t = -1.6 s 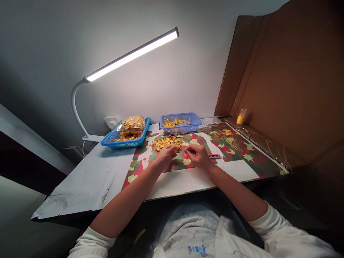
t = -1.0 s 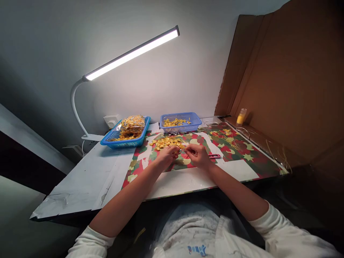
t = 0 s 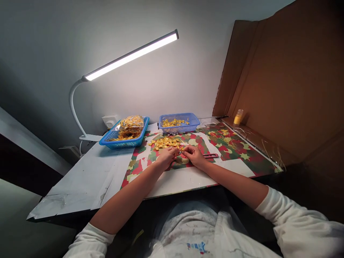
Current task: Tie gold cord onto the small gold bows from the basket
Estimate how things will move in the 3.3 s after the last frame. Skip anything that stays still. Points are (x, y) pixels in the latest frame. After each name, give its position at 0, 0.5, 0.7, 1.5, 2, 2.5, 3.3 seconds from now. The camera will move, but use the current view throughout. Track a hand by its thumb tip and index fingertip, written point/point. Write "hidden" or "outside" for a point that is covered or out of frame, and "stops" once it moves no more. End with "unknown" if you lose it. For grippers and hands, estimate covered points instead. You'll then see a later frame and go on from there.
gold cord with needle: (182, 151) (181, 150) (182, 150) (182, 150) (183, 148) (182, 148) (194, 142)
right hand: (181, 152)/(184, 154) (181, 151)/(181, 152) (181, 151)/(182, 153) (182, 152)/(182, 154) (182, 148)/(179, 149) (181, 147)/(180, 148) (211, 128)/(213, 132)

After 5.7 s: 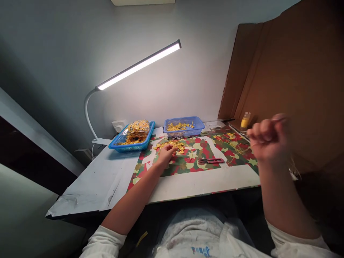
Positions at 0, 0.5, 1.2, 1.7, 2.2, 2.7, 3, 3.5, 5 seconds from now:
small gold bow: (176, 150) (182, 150) (185, 153) stops
gold cord with needle: (228, 141) (185, 153) (189, 151) (191, 150) (189, 154) stops
left hand: (179, 148)/(174, 149) (184, 150)/(181, 149) (189, 157)/(184, 154) (188, 156)/(184, 154) (188, 154)/(184, 153) (188, 155)/(182, 155) (187, 152)/(182, 154) stops
right hand: (274, 122)/(272, 124) (184, 152)/(186, 155) (188, 150)/(190, 154) (192, 151)/(195, 158) (189, 156)/(193, 162) (189, 156)/(191, 161) (189, 156)/(191, 161) stops

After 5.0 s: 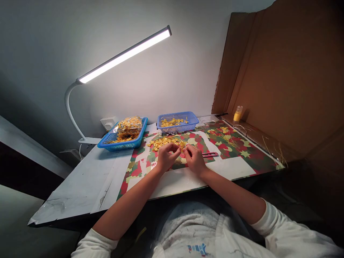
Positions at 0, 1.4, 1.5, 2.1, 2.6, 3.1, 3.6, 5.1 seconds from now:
small gold bow: (182, 148) (181, 148) (181, 148) (180, 147) (182, 148) (180, 149) (176, 145) (175, 145)
gold cord with needle: (183, 149) (183, 150) (183, 150) (183, 147) (183, 148) (184, 144) (178, 144) (177, 145)
left hand: (181, 149)/(179, 151) (179, 150)/(176, 154) (180, 150)/(177, 153) (180, 146)/(178, 147) (183, 148)/(180, 151) (178, 148)/(178, 150) (174, 145)/(175, 147) (174, 146)/(173, 148)
right hand: (185, 149)/(187, 156) (183, 151)/(188, 157) (183, 150)/(187, 157) (185, 149)/(183, 152) (183, 150)/(182, 154) (187, 144)/(184, 143) (177, 144)/(176, 145) (175, 144)/(176, 146)

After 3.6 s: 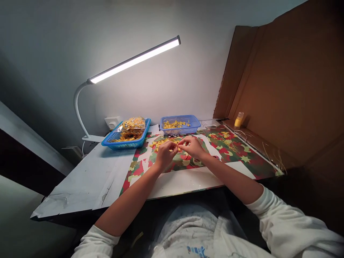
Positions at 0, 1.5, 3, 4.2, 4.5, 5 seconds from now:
gold cord with needle: (180, 145) (179, 146) (190, 142) (194, 131) (213, 107) (233, 108)
right hand: (179, 146)/(178, 147) (177, 146)/(178, 147) (200, 126)/(200, 129) (212, 96)/(210, 101) (248, 69)/(245, 75) (288, 66)/(282, 69)

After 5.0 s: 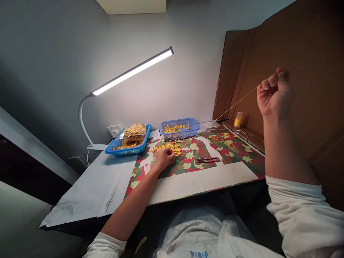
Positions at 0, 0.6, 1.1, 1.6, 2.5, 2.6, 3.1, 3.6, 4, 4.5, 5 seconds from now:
small gold bow: (175, 153) (176, 153) (177, 150) (178, 151) (180, 152) (180, 151) (180, 152) (188, 174) (189, 177) (188, 177) (185, 158)
gold cord with needle: (228, 110) (186, 147) (181, 152) (180, 153) (182, 151) (182, 151) (189, 142) (204, 140) (204, 138) (204, 136) (192, 144)
left hand: (173, 155)/(173, 156) (177, 150)/(175, 153) (177, 150)/(176, 152) (179, 150)/(178, 152) (179, 152)/(177, 154) (179, 152)/(177, 154) (179, 153)/(177, 155) (188, 175)/(186, 167) (187, 180)/(188, 176) (189, 180)/(190, 180) (184, 160)/(184, 156)
right hand: (277, 66)/(271, 69) (189, 143)/(189, 139) (180, 153)/(178, 151) (180, 151)/(178, 151) (182, 151)/(182, 152) (182, 151)/(183, 152) (203, 127)/(205, 127) (215, 108)/(219, 107) (220, 102)/(222, 101) (217, 99)/(220, 100) (195, 130)/(197, 123)

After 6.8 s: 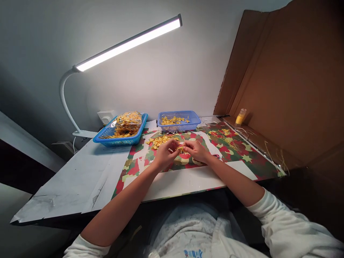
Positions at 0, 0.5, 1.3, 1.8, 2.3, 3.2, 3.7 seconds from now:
small gold bow: (181, 149) (181, 151) (179, 164) (182, 160) stops
gold cord with needle: (183, 147) (192, 135) (218, 104) (214, 101) (195, 111) (187, 137) (182, 138)
left hand: (182, 150)/(178, 149) (179, 153)/(179, 151) (175, 164)/(177, 160) (170, 152)/(175, 149) (190, 115)/(192, 127) (188, 140)/(187, 146) (181, 134)/(182, 137)
right hand: (183, 148)/(186, 151) (205, 121)/(205, 121) (245, 62)/(246, 61) (238, 49)/(235, 53) (204, 70)/(201, 77) (184, 127)/(185, 130) (180, 135)/(176, 133)

